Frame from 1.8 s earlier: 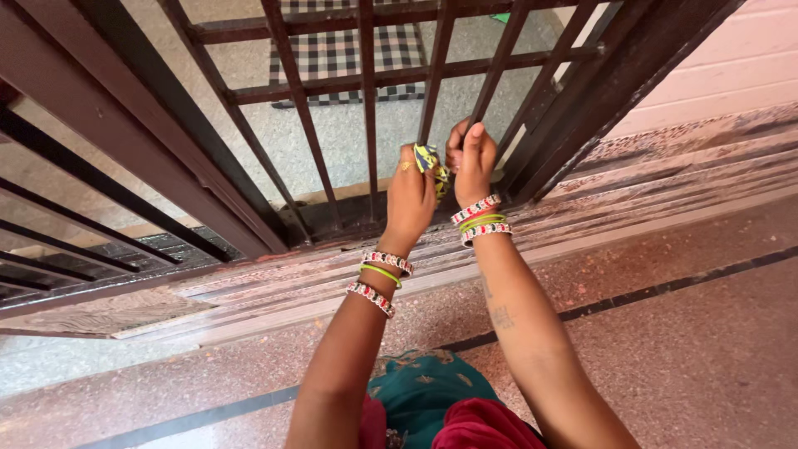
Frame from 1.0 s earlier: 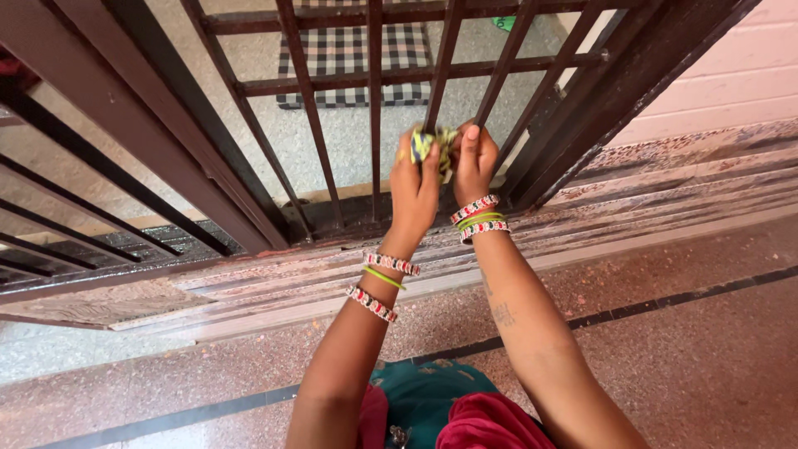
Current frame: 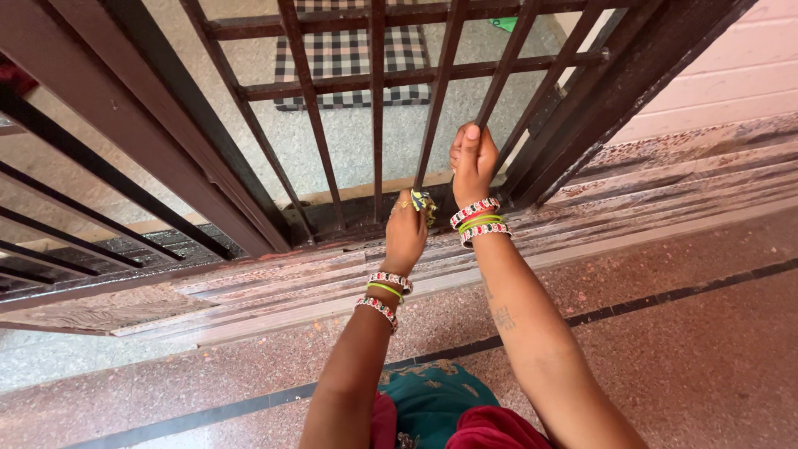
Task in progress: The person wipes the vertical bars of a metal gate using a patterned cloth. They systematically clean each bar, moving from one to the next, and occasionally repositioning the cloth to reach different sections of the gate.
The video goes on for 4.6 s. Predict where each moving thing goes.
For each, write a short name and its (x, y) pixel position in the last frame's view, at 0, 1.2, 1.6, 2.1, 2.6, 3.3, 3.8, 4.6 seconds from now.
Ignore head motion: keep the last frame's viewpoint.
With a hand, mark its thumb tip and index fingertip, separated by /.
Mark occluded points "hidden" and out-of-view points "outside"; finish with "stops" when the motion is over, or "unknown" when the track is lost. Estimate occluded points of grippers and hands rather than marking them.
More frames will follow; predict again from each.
yellow and dark blue patterned cloth: (424, 205) (433, 166) (427, 202) (450, 118) (442, 149) (428, 205) (399, 237) (434, 300)
left hand: (422, 206)/(415, 197) (432, 165)/(423, 149) (428, 204)/(418, 195) (448, 129)/(439, 103) (443, 150)/(431, 131) (425, 207)/(420, 197) (392, 239)/(387, 222) (416, 273)/(438, 266)
right hand: (475, 129)/(460, 145) (475, 133)/(461, 145) (472, 128)/(467, 141) (473, 131)/(463, 127) (475, 134)/(466, 142) (480, 132)/(471, 147) (466, 141)/(458, 149) (450, 273)/(441, 270)

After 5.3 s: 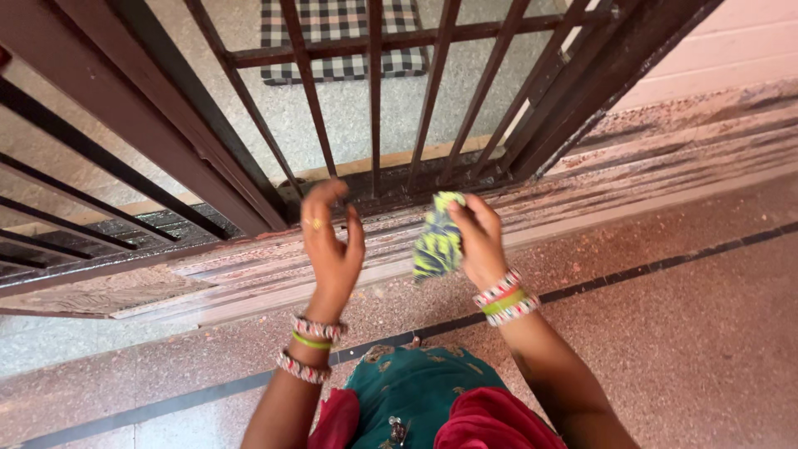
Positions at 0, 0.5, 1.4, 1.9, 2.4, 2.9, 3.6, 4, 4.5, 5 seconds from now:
yellow and dark blue patterned cloth: (439, 236) (371, 154) (354, 135) (357, 192) (337, 128) (354, 185) (335, 123) (351, 182) (347, 117) (349, 155)
left hand: (349, 209)/(342, 188) (325, 104)/(331, 106) (321, 111)/(322, 116) (320, 108)/(321, 118) (304, 105)/(311, 114) (316, 109)/(318, 121) (314, 107)/(312, 112) (313, 107)/(316, 118) stops
right hand: (455, 206)/(447, 205) (387, 165)/(386, 129) (361, 137)/(365, 110) (366, 193)/(357, 168) (355, 105)/(356, 84) (367, 181)/(363, 165) (351, 111)/(348, 98) (362, 175)/(362, 158) (349, 123)/(346, 112) (358, 154)/(355, 134)

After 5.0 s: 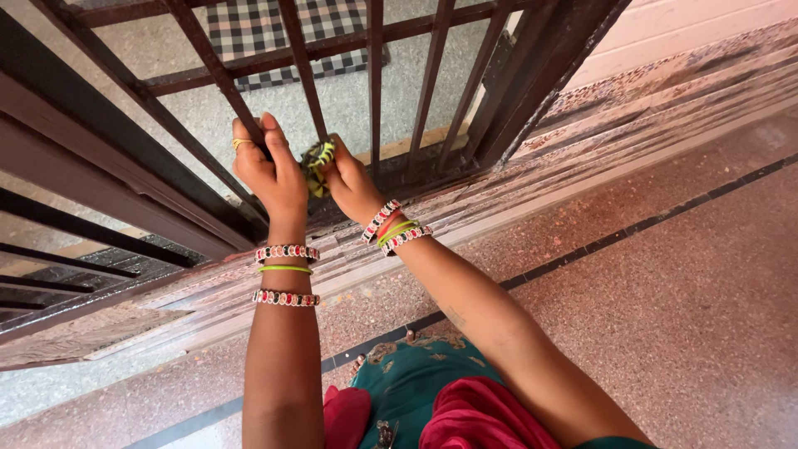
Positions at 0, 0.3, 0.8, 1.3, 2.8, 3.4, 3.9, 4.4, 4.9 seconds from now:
yellow and dark blue patterned cloth: (317, 165) (325, 199) (299, 130) (309, 188) (312, 204) (277, 171) (309, 205) (238, 134) (294, 189)
left hand: (269, 121)/(275, 134) (270, 124)/(275, 134) (264, 128)/(265, 127) (254, 131)/(254, 129) (233, 119)/(253, 161) (228, 124)/(247, 153) (232, 116)/(250, 152) (254, 129)/(240, 126) (231, 121)/(246, 151)
right hand: (325, 163)/(320, 143) (335, 194)/(333, 182) (304, 132)/(304, 115) (320, 177)/(319, 165) (321, 204)/(320, 186) (291, 147)/(288, 124) (320, 205)/(320, 191) (255, 102)/(255, 97) (304, 173)/(303, 155)

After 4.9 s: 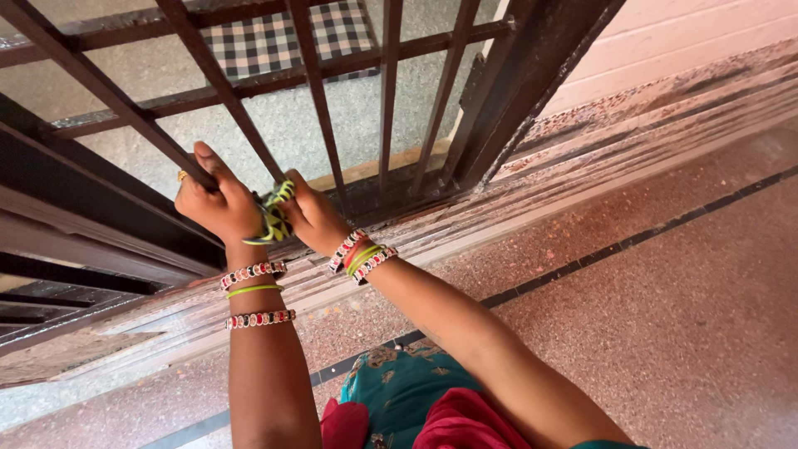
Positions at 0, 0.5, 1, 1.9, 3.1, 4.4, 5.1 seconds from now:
yellow and dark blue patterned cloth: (272, 213) (285, 219) (224, 182) (287, 211) (297, 213) (263, 152) (295, 217)
left hand: (203, 149)/(220, 177) (202, 148)/(219, 182) (211, 154)/(215, 177) (210, 153)/(225, 178) (215, 151)/(232, 177) (220, 140)/(229, 137) (220, 141)/(229, 142)
right hand: (281, 197)/(281, 178) (294, 214)/(292, 200) (239, 155)/(245, 143) (293, 207)/(290, 196) (301, 214)/(293, 203) (264, 148)/(264, 145) (300, 203)/(296, 194)

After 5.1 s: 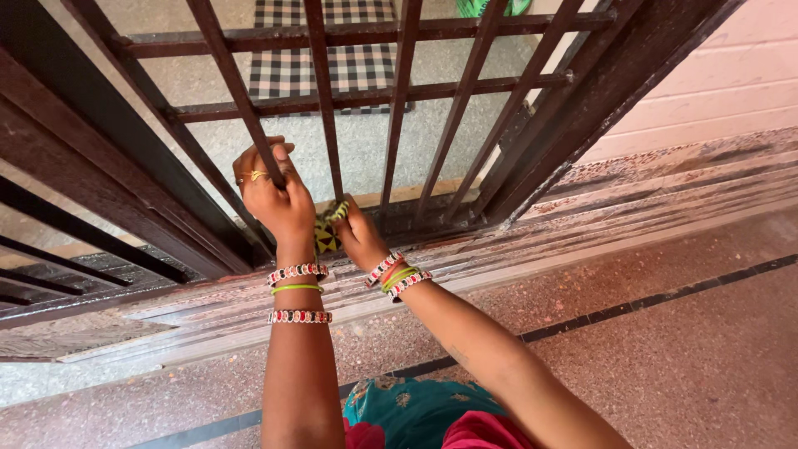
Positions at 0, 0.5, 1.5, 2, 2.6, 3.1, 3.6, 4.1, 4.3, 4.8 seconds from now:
yellow and dark blue patterned cloth: (328, 228) (332, 199) (325, 226) (319, 178) (331, 206) (330, 197) (305, 183) (332, 221) (321, 150) (315, 191)
left hand: (281, 148)/(289, 150) (285, 151)/(289, 151) (273, 143)/(282, 178) (275, 146)/(289, 164) (283, 149)/(292, 168) (281, 150)/(291, 171) (283, 146)/(291, 163) stops
right hand: (336, 216)/(333, 206) (332, 202)/(326, 189) (330, 223)/(327, 213) (329, 183)/(327, 155) (338, 203)/(334, 181) (341, 201)/(340, 169) (318, 169)/(320, 166) (330, 217)/(330, 208) (329, 156)/(323, 141) (325, 178)/(326, 174)

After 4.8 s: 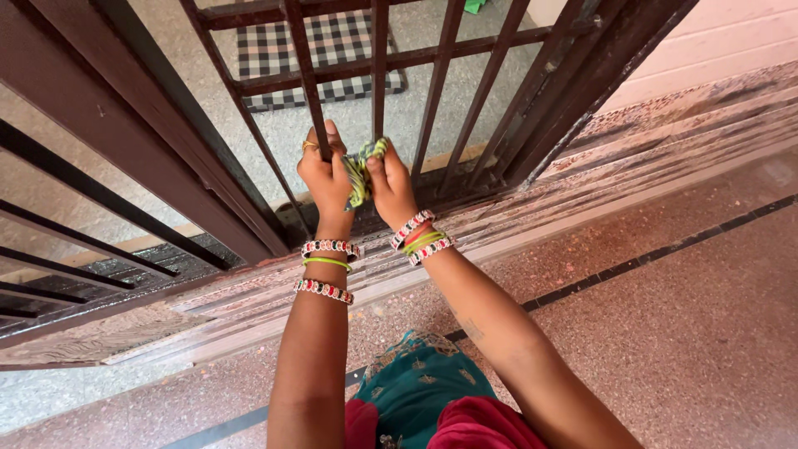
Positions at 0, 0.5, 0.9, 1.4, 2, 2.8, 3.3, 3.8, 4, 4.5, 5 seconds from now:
yellow and dark blue patterned cloth: (360, 171) (369, 195) (348, 123) (373, 181) (379, 182) (376, 181) (376, 174) (357, 160) (373, 185) (378, 189) (366, 150)
left hand: (334, 130)/(338, 142) (330, 129)/(340, 146) (335, 148)/(336, 131) (337, 131)/(343, 149) (339, 134)/(344, 153) (338, 131)/(343, 154) (334, 132)/(341, 148) (342, 134)/(342, 140) (333, 130)/(340, 152) stops
right hand: (371, 157)/(368, 153) (372, 193)/(371, 183) (372, 95)/(364, 89) (375, 169)/(374, 163) (376, 183)/(377, 170) (377, 178)/(374, 170) (374, 178)/(375, 158) (372, 147)/(368, 145) (373, 180)/(368, 172) (377, 190)/(377, 174) (372, 146)/(369, 143)

